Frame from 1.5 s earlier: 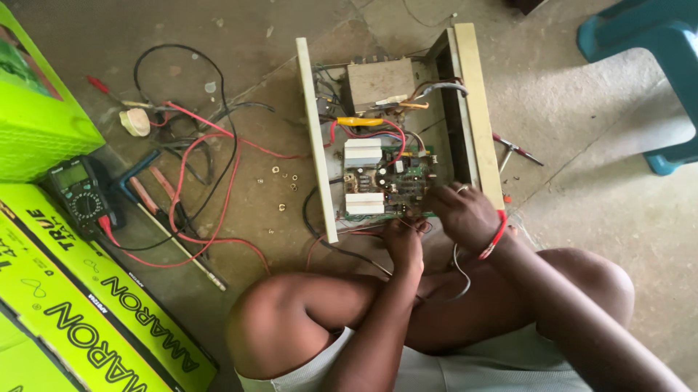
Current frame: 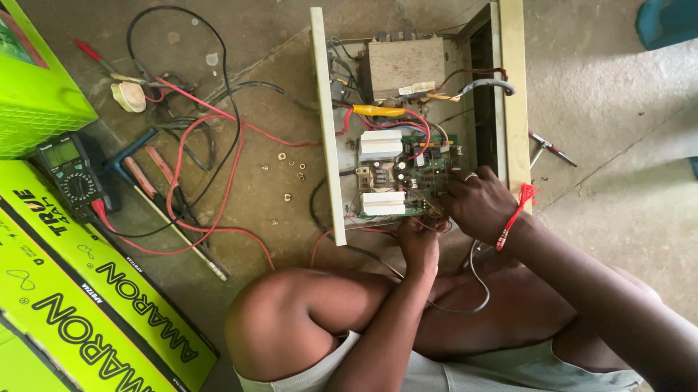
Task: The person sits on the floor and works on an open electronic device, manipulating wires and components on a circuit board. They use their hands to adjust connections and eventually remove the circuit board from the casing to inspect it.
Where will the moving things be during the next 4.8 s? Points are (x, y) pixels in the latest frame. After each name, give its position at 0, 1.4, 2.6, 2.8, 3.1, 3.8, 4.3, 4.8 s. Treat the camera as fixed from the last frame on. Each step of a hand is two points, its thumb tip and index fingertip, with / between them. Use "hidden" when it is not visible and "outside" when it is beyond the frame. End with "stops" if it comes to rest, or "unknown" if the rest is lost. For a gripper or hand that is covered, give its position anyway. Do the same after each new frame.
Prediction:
left hand: (440, 214)/(440, 219) (440, 221)/(442, 222) (437, 217)/(440, 220) (435, 219)/(439, 220) (426, 223)/(429, 219) (433, 217)/(436, 216) stops
right hand: (453, 205)/(447, 201) (448, 212)/(443, 205) (451, 212)/(441, 207) (450, 211)/(439, 205) (447, 219)/(444, 208) (448, 217)/(448, 212) (447, 208)/(445, 205) (450, 208)/(445, 205)

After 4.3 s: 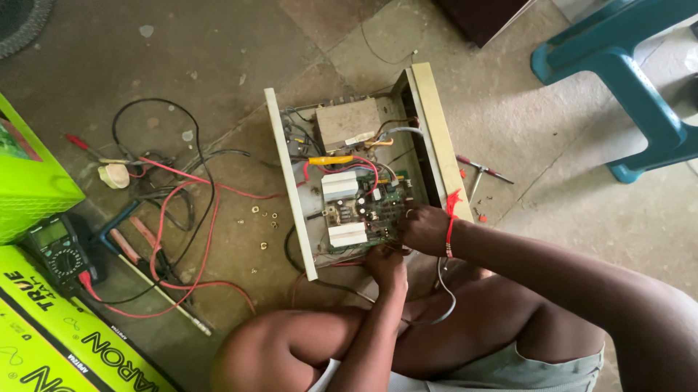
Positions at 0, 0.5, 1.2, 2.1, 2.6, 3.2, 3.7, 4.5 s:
right hand: (409, 237)/(407, 234) (411, 236)/(407, 234) (412, 240)/(406, 237) (425, 236)/(409, 234) (424, 235)/(413, 236) (415, 237)/(419, 237) (416, 239)/(416, 238) (417, 231)/(412, 230)

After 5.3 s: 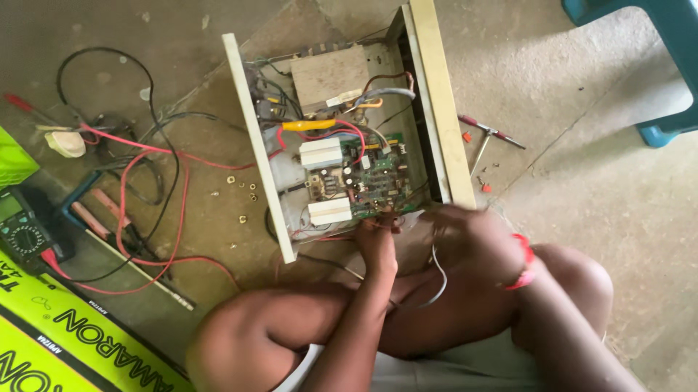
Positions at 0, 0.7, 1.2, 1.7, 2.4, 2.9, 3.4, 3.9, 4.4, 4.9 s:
right hand: (441, 249)/(426, 215) (418, 256)/(402, 221) (430, 224)/(415, 198) (403, 169)/(402, 159) (408, 182)/(412, 185) (403, 184)/(405, 186) (400, 190)/(404, 192) (399, 188)/(404, 183) (396, 179)/(402, 179) (397, 184)/(401, 178)

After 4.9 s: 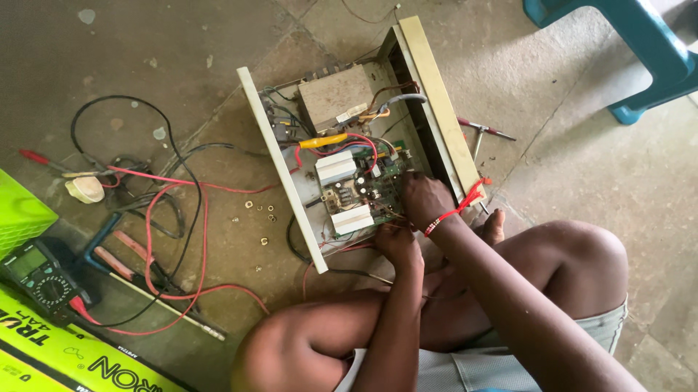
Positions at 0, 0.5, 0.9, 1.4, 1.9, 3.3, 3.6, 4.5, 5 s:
right hand: (408, 190)/(411, 185) (407, 191)/(409, 181) (406, 188)/(408, 186) (407, 194)/(410, 185) (402, 188)/(410, 186) (432, 192)/(432, 183) (462, 166)/(461, 156) (402, 226)/(394, 220) (396, 220)/(393, 215)

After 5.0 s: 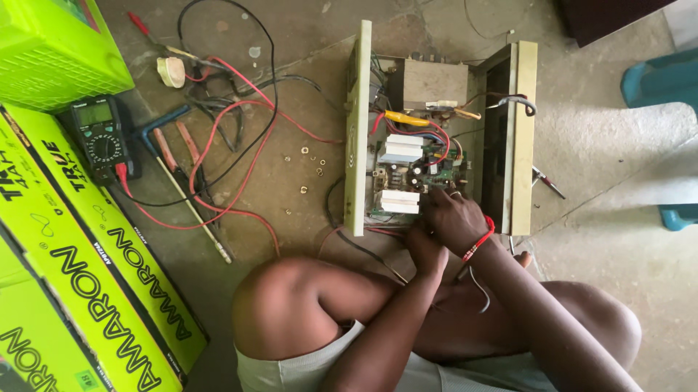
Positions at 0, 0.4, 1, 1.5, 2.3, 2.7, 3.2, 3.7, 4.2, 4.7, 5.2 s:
thin red and orange wire bundle: (424, 220) (421, 219) (422, 221) (422, 220) (434, 218) (433, 221) (444, 219) (435, 224) (432, 221) (436, 220) (440, 219)
right hand: (432, 219)/(431, 214) (432, 220)/(432, 218) (434, 220)/(434, 218) (432, 223)/(433, 221) (444, 212)/(441, 205) (445, 218)/(437, 213) (477, 209)/(464, 200) (584, 331)/(563, 324) (665, 236)/(643, 224) (485, 257)/(481, 230) (467, 247)/(486, 197)

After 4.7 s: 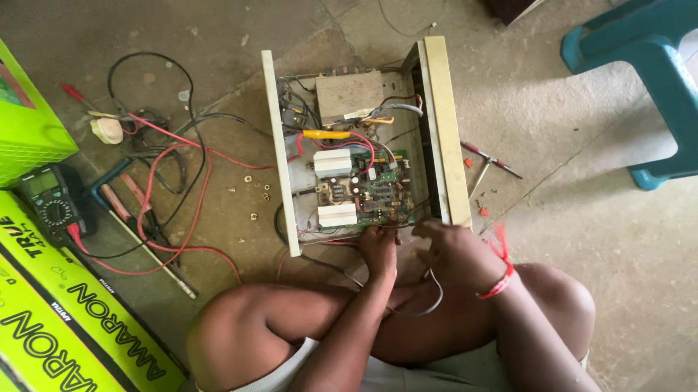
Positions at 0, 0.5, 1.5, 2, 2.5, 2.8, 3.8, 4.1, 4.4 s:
right hand: (423, 255)/(417, 229) (408, 247)/(419, 195) (398, 247)/(391, 230) (411, 261)/(400, 237) (424, 254)/(417, 229) (433, 211)/(429, 189) (390, 141)/(387, 134) (389, 138)/(392, 126) (377, 157)/(379, 156)

